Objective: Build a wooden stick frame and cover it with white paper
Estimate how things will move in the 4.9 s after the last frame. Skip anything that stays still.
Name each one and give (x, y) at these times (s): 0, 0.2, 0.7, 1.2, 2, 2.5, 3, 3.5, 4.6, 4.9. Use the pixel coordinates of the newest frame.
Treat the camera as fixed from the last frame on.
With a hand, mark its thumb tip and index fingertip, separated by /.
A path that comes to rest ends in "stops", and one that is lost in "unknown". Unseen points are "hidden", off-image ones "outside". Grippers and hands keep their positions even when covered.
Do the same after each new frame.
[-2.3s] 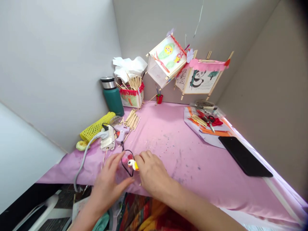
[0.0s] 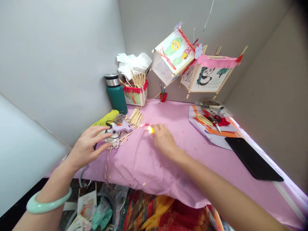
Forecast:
yellow and white craft cutter: (150, 130) (164, 129) (152, 132) (147, 124) (125, 147) (139, 145) (139, 145) (130, 134) (109, 184) (109, 191)
strip of small paint pots: (146, 126) (162, 127) (150, 129) (146, 121) (121, 143) (136, 142) (135, 141) (128, 131) (103, 178) (103, 184)
black glue gun cord: (112, 130) (111, 132) (113, 131) (112, 127) (109, 123) (110, 124) (110, 123) (110, 125) (107, 125) (107, 124)
left hand: (110, 143)/(114, 134) (113, 146)/(117, 137) (110, 143)/(114, 135) (118, 144)/(122, 139) (117, 142)/(120, 137) (119, 144)/(126, 143) (123, 141)/(129, 138) (117, 143)/(124, 138) (109, 144)/(120, 140) (109, 145)/(120, 138)
right hand: (154, 136)/(151, 132) (163, 134)/(162, 133) (154, 139)/(151, 137) (150, 129)/(148, 127) (128, 150)/(127, 146) (140, 148)/(139, 143) (140, 147)/(140, 142) (132, 136)/(132, 133) (117, 170)/(117, 166) (117, 179)/(117, 174)

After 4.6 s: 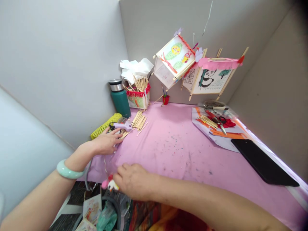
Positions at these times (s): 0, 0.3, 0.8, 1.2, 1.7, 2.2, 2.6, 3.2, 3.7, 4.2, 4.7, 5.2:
yellow and white craft cutter: (114, 186) (113, 193) (160, 141) (187, 117) (170, 113) (152, 119) (138, 164) (159, 124) (182, 117) (200, 135) (170, 168) (132, 182)
strip of small paint pots: (108, 180) (108, 186) (156, 137) (185, 114) (168, 111) (150, 116) (131, 161) (155, 120) (180, 115) (197, 132) (165, 161) (127, 176)
left hand: (114, 147)/(124, 143) (114, 147)/(124, 141) (133, 139)/(138, 135) (143, 131)/(147, 129) (136, 128)/(140, 126) (132, 128)/(140, 125) (133, 127)/(139, 124) (132, 127)/(139, 124) (133, 126)/(138, 124) (133, 125)/(138, 124) (146, 135)/(148, 131) (117, 173)/(121, 165)
right hand: (121, 172)/(121, 169) (122, 182)/(121, 176) (162, 144)/(162, 143) (186, 119)/(186, 119) (165, 118)/(165, 117) (151, 124)/(151, 124) (142, 154)/(140, 151) (158, 130)/(158, 126) (181, 119)/(181, 118) (194, 141)/(192, 140) (177, 165)/(175, 159) (140, 171)/(141, 165)

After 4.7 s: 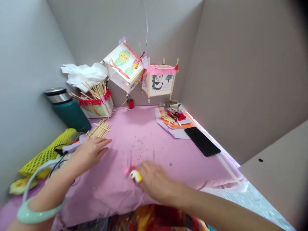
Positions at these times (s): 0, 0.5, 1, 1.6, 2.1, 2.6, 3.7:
yellow and white craft cutter: (136, 176) (87, 215) (93, 160) (89, 156) outside (62, 224) (172, 122)
strip of small paint pots: (130, 170) (80, 210) (88, 157) (87, 156) outside (63, 212) (168, 119)
black glue gun cord: (60, 162) (60, 162) (60, 162) (61, 164) (48, 163) (52, 167) (67, 170)
left hand: (107, 149)/(111, 142) (67, 213)/(73, 198) (63, 195)/(59, 194) (56, 181)/(50, 185) (48, 177)/(39, 181) (57, 180)/(50, 183) (138, 169)/(142, 167)
right hand: (142, 169)/(141, 164) (101, 194)/(102, 186) (96, 170)/(98, 164) (92, 164)/(94, 162) (63, 223)/(67, 216) outside (170, 125)/(173, 120)

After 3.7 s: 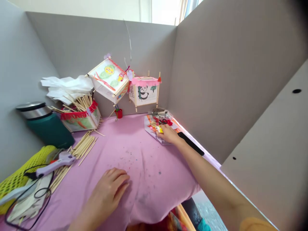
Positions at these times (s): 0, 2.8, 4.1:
strip of small paint pots: (155, 127) (164, 140) (164, 140)
left hand: (125, 184)/(130, 181) (128, 199)/(135, 186) outside

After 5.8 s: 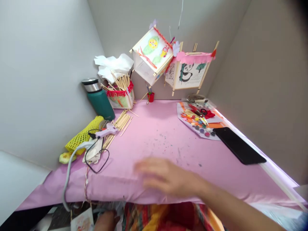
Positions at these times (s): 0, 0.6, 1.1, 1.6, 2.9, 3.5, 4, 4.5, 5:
black smartphone: (239, 146) (239, 146) (239, 146) (239, 146) (239, 146) (239, 146) (239, 146) (239, 146) (233, 141)
pink table cover: (160, 146) (160, 146) (160, 146) (160, 146) (158, 144) hidden hidden (170, 137) (170, 137)
right hand: (144, 179)/(135, 170) (141, 138)/(139, 127) (149, 112)/(149, 108) (144, 113)/(145, 111) (242, 198)/(249, 182) unknown

